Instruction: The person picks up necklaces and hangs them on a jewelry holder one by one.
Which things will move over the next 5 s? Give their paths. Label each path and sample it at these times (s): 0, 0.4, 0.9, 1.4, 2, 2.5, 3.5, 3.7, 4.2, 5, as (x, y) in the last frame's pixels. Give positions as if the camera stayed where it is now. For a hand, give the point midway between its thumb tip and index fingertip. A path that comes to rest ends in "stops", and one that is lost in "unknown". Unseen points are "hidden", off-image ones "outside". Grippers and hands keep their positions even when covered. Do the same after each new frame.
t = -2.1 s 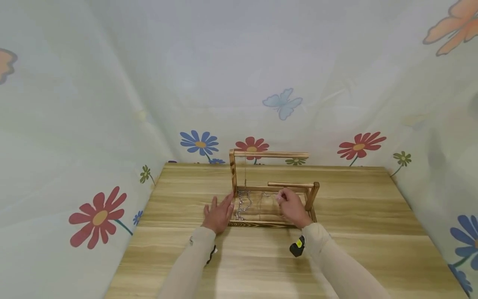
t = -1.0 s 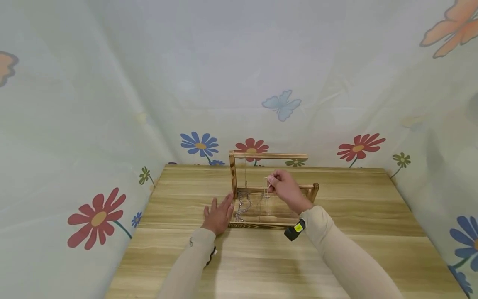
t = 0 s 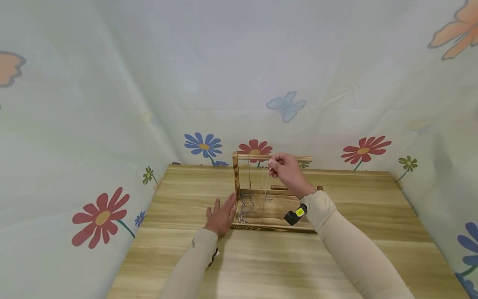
thin light chain necklace with pendant: (265, 183) (268, 180) (269, 178) (271, 177) (281, 174) (291, 174) (306, 175) (308, 175) (315, 175) (307, 176)
right hand: (264, 162) (265, 158) (266, 154) (270, 150) (279, 151) (289, 152) (306, 152) (310, 152) (316, 151) (306, 151)

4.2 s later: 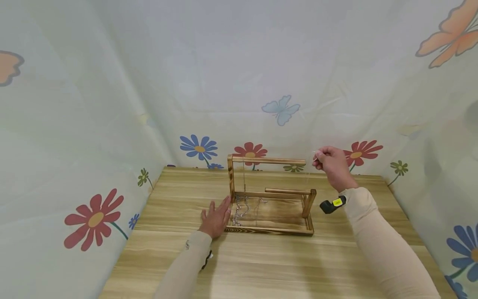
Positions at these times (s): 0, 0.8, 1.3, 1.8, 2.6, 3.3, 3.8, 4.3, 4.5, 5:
thin light chain necklace with pendant: (308, 178) (301, 178) (294, 178) (284, 178) (273, 179) (264, 179) (259, 179) (256, 179) stops
right hand: (309, 154) (300, 153) (290, 155) (280, 155) (269, 155) (262, 153) (257, 154) (253, 156) stops

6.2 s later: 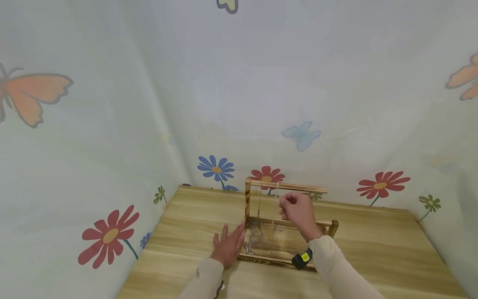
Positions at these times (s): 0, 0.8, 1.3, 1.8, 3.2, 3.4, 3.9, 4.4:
thin gold chain necklace: (272, 244) hidden hidden (263, 240) (271, 236) (273, 233) (274, 229) (281, 216)
right hand: (274, 199) (261, 234) (252, 243) (255, 236) (267, 232) (269, 225) (271, 218) (277, 199)

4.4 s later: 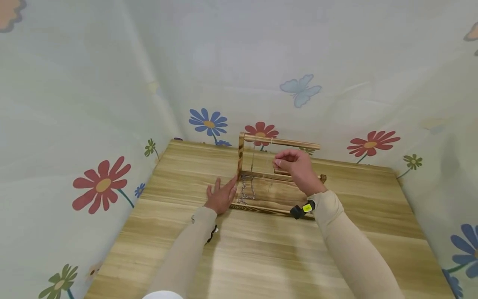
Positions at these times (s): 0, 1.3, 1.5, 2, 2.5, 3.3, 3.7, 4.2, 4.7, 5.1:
thin gold chain necklace: (272, 175) (276, 160) (279, 160) (287, 160) (301, 161) (276, 157) (287, 157) (311, 159) (316, 159) (311, 159)
right hand: (269, 159) (277, 140) (280, 139) (290, 137) (302, 136) (278, 136) (291, 134) (314, 135) (321, 135) (317, 135)

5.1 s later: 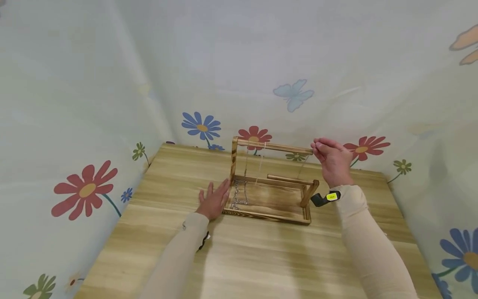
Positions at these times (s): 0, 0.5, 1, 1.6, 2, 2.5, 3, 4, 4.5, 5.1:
thin gold chain necklace: (305, 163) (303, 162) (293, 162) (280, 163) stops
right hand: (311, 139) (304, 139) (294, 142) (280, 146) (276, 147) (274, 143) (271, 142) (276, 143) (283, 139) (255, 178)

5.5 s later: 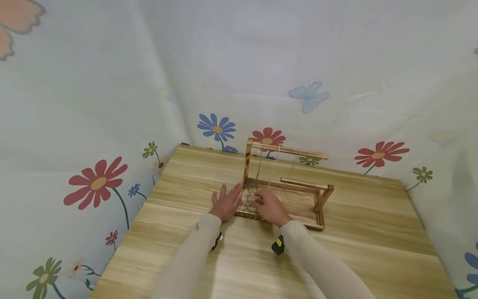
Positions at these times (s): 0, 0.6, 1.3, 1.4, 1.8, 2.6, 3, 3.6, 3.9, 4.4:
thick silver chain necklace: (250, 199) (250, 199) (253, 199) (253, 199) (251, 199) (252, 198) (255, 196) (264, 187) (268, 182) (272, 176)
right hand: (249, 198) (250, 202) (256, 196) (256, 196) (255, 200) (251, 187) (258, 176) (269, 159) (272, 153) (278, 145)

